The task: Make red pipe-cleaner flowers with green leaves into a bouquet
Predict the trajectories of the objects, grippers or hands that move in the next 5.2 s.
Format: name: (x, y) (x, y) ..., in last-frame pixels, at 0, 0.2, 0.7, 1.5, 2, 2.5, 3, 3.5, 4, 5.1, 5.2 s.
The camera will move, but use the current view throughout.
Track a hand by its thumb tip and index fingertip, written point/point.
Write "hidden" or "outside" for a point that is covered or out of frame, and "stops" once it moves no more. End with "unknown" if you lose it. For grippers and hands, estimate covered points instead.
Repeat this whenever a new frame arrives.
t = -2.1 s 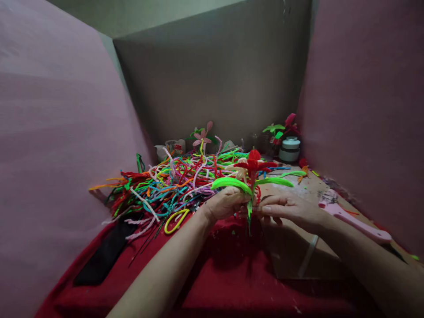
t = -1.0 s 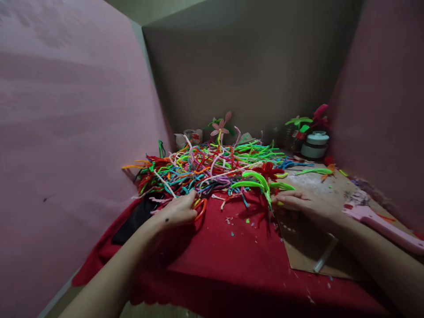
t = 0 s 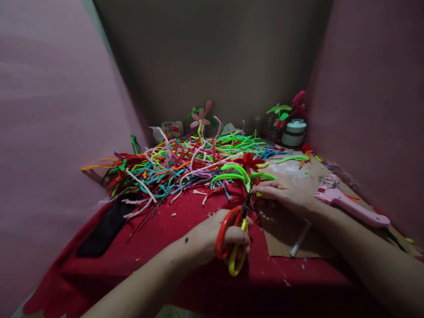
scissors with red and yellow handles: (237, 230) (239, 229) (237, 229) (184, 222) (179, 223) stops
yellow tape roll: hidden hidden hidden (270, 197) (272, 199) (266, 202) (271, 183) (277, 185) (279, 185) hidden hidden
left hand: (246, 243)/(252, 241) (248, 240)/(252, 239) (250, 237)/(245, 237) (185, 219)/(187, 215) (260, 199)/(262, 194) (263, 206)/(257, 211) (259, 193)/(257, 186) (263, 187)/(265, 184) (257, 185)/(260, 187) (244, 206)/(242, 210) (243, 204)/(241, 209)
right hand: (255, 190)/(257, 202) (254, 189)/(259, 202) (256, 194)/(255, 204) (262, 189)/(256, 198) (262, 192)/(258, 200) (262, 192)/(252, 189) (278, 178)/(262, 173) (284, 167)/(263, 168) (289, 161)/(262, 168) (257, 186)/(252, 184) (253, 192)/(248, 193)

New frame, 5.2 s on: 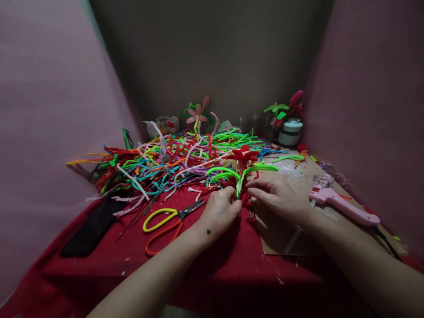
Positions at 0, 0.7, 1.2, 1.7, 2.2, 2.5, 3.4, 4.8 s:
pipe-cleaner flower bouquet with green leaves: (240, 170) (251, 159) (254, 160) (254, 162) (253, 163) (249, 162) (255, 155) (251, 154)
left hand: (238, 202)/(236, 208) (242, 197)/(241, 197) (243, 199)/(241, 199) (242, 201)/(242, 199) (243, 202)/(245, 205) (248, 201)/(244, 206) (245, 196)/(244, 193) (265, 175)/(252, 173)
right hand: (249, 190)/(244, 191) (257, 189)/(256, 183) (255, 189)/(250, 188) (255, 192)/(247, 190) (255, 190)/(251, 191) (256, 194)/(247, 189) (249, 183)/(244, 180) (258, 174)/(265, 190)

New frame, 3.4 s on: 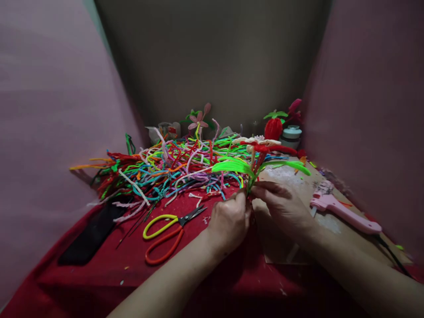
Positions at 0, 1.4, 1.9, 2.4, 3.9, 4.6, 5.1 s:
left hand: (247, 203)/(245, 199) (267, 183)/(254, 181) (258, 181)/(255, 185) (250, 176)/(253, 174) (248, 181)/(249, 178) (255, 185)/(252, 188) unknown
right hand: (251, 190)/(246, 187) (260, 182)/(267, 197) unknown

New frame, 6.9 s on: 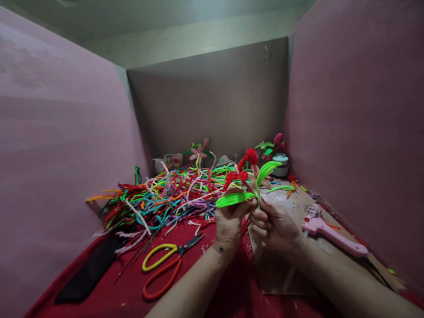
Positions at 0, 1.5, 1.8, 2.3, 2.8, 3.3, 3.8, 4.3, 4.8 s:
pipe-cleaner flower bouquet with green leaves: (252, 184) (251, 184) (253, 186) (253, 186) (257, 188) (235, 181) (229, 177) (240, 180) (243, 180)
left hand: (253, 201)/(248, 197) (253, 204)/(252, 213) (250, 206)/(252, 205) (254, 210)/(249, 200) (257, 213)/(254, 214) (241, 200)/(239, 204) (233, 196)/(233, 199) (239, 202)/(240, 207) (238, 202)/(239, 205)
right hand: (261, 199)/(256, 205) (250, 209)/(245, 209) (247, 210)/(242, 211) (249, 213)/(248, 211) (251, 206)/(252, 213) (251, 211)/(245, 218) (244, 227)/(254, 243) (260, 161)/(265, 144) (244, 165)/(242, 149)

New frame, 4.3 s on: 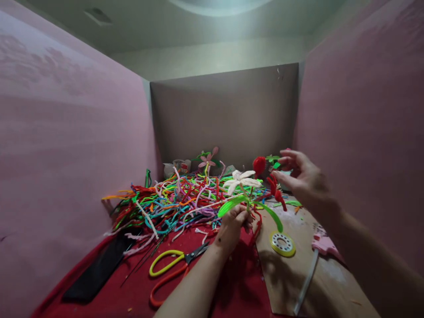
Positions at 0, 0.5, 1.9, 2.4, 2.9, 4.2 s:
pipe-cleaner flower bouquet with green leaves: (251, 192) (257, 191) (177, 159) (179, 162) stops
red pipe cleaner: (258, 226) (258, 226) hidden hidden hidden (256, 234)
right hand: (274, 175)/(279, 159) (257, 177)/(256, 162) (174, 146)/(176, 145) (175, 153)/(178, 147) (173, 154)/(179, 142) (258, 201)/(255, 200)

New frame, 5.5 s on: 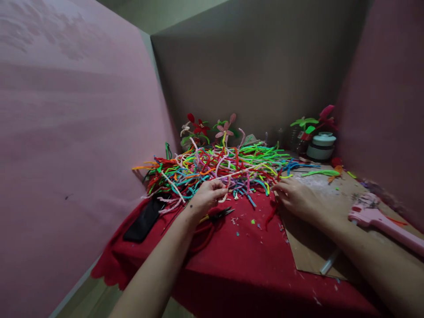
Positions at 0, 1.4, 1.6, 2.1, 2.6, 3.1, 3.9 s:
red pipe cleaner: (274, 208) (278, 202) (275, 204) (261, 185) (259, 191) (246, 185) (240, 182)
left hand: (231, 191)/(225, 194) (209, 223)/(212, 220) (210, 218)/(219, 217) (259, 200)/(258, 198) (252, 181)/(256, 186) (242, 176)/(246, 184) (238, 173)/(236, 179)
right hand: (277, 190)/(272, 193) (297, 179)/(287, 177) (286, 191)/(281, 197) (277, 188)/(269, 185) (264, 192)/(261, 193) (259, 196)/(256, 198) (256, 197)/(260, 207)

